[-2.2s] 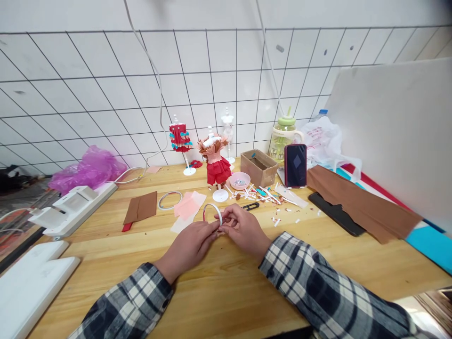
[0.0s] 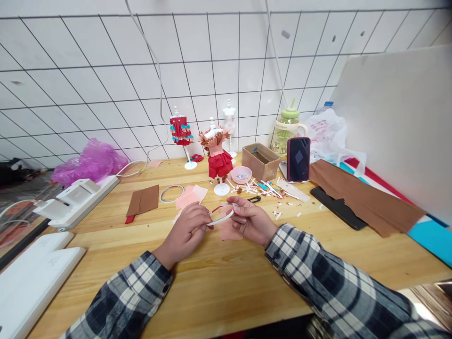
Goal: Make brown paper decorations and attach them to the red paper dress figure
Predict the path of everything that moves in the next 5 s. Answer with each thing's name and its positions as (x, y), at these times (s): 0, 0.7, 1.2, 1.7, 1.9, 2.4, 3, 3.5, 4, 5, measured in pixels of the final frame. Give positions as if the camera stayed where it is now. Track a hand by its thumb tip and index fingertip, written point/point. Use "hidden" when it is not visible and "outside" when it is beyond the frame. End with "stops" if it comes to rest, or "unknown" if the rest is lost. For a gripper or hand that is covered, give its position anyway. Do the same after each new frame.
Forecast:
thin white tape roll: (220, 215) (207, 210) (206, 213) (205, 213) (207, 215) (207, 213) (202, 209) (189, 204) stops
short strip of white tape: hidden hidden hidden hidden hidden hidden (214, 217) (221, 209) (220, 222) (223, 216)
left hand: (205, 223)/(212, 229) (214, 226)/(219, 222) (215, 229)/(219, 226) (215, 227)/(219, 224) (216, 228)/(219, 226) (216, 227)/(220, 222) (203, 216)/(204, 223) (193, 209)/(193, 199) (216, 225)/(219, 227) (221, 229)/(227, 218)
right hand: (234, 209)/(230, 200) (219, 222)/(220, 207) (222, 224)/(220, 216) (221, 222)/(220, 212) (222, 224)/(222, 216) (223, 217)/(222, 215) (223, 218)/(225, 220) (232, 210)/(233, 212) (228, 218)/(227, 221) (225, 217)/(223, 217)

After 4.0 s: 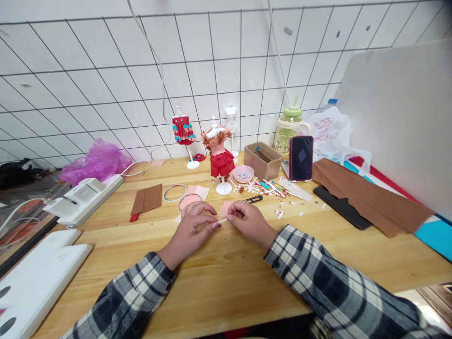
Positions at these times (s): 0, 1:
left hand: (218, 224)/(221, 226) (223, 228)/(229, 217)

